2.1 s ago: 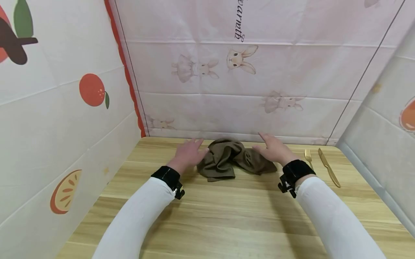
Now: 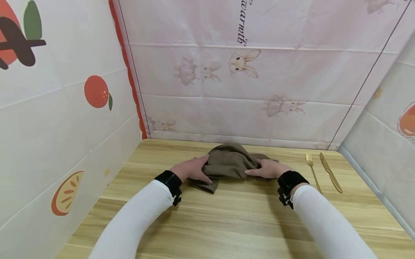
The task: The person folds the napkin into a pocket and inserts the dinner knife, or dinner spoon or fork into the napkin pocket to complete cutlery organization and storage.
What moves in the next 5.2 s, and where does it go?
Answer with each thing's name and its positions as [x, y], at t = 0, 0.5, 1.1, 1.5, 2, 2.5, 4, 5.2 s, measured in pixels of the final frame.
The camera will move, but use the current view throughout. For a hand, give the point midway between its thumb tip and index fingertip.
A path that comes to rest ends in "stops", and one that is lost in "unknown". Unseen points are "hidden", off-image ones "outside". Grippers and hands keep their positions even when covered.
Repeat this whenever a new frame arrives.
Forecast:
brown cloth napkin: [230, 165] [233, 165] [236, 167] [235, 168] [230, 173] [237, 174] [239, 177] [235, 168]
left hand: [208, 167] [202, 170] [202, 163] [188, 155] [185, 163] [182, 151] [190, 157] [192, 156]
right hand: [247, 166] [261, 170] [266, 168] [258, 151] [250, 162] [258, 154] [269, 157] [256, 162]

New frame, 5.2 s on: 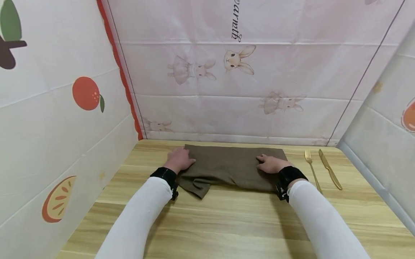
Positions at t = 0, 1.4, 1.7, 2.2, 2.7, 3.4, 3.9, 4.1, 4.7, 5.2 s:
brown cloth napkin: [232, 167] [233, 166] [233, 164] [233, 165] [234, 165] [233, 166] [232, 171] [232, 172] [233, 180] [233, 175]
left hand: [189, 156] [195, 189] [189, 189] [188, 186] [193, 191] [184, 185] [179, 178] [177, 179] [191, 179] [198, 174]
right hand: [254, 161] [255, 180] [257, 175] [256, 173] [265, 189] [272, 186] [289, 177] [296, 179] [279, 187] [263, 176]

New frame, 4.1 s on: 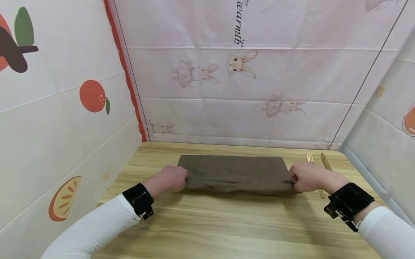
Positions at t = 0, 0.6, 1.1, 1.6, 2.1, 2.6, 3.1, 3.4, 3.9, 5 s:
left hand: [180, 181] [194, 181] [200, 176] [201, 169] [223, 192] [229, 202] [236, 198] [232, 200] [217, 187] [179, 196]
right hand: [297, 182] [281, 190] [265, 178] [264, 172] [248, 197] [249, 200] [250, 196] [257, 197] [258, 196] [275, 198]

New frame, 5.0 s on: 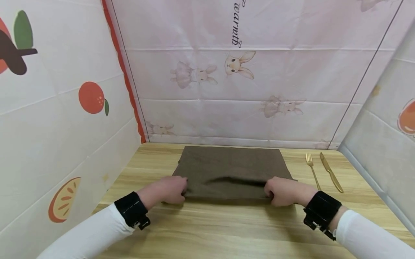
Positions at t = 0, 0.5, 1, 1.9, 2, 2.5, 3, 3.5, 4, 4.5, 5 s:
brown cloth napkin: [232, 173] [231, 180] [233, 181] [231, 189] [232, 190] [233, 193] stops
left hand: [178, 197] [181, 198] [197, 190] [193, 203] [194, 201] [198, 196] [197, 191] unknown
right hand: [273, 198] [268, 203] [260, 171] [260, 171] [260, 171] [260, 172] [260, 172] [259, 172] [265, 164] [288, 155] [290, 154]

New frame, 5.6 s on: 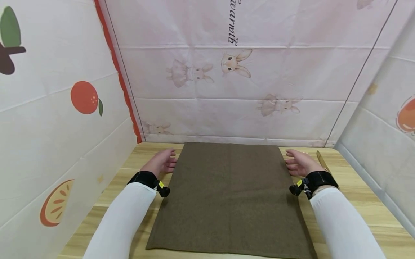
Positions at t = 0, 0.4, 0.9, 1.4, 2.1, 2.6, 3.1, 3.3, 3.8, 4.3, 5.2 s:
brown cloth napkin: [230, 192] [230, 192] [230, 192] [229, 193] [230, 192] [230, 191] [230, 188] [231, 187] [231, 183] [231, 176] [230, 159]
left hand: [173, 152] [177, 149] [183, 146] [183, 145] [183, 141] [182, 138] [179, 128] [179, 127] [178, 125] [177, 120] [173, 107]
right hand: [284, 152] [281, 151] [276, 148] [273, 148] [275, 144] [276, 139] [278, 132] [282, 128] [282, 126] [282, 119] [284, 108]

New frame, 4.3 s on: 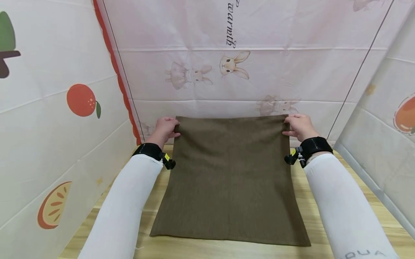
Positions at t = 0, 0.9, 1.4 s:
brown cloth napkin: [230, 178] [229, 160] [230, 162]
left hand: [176, 122] [172, 108] [169, 110]
right hand: [281, 120] [282, 108] [288, 112]

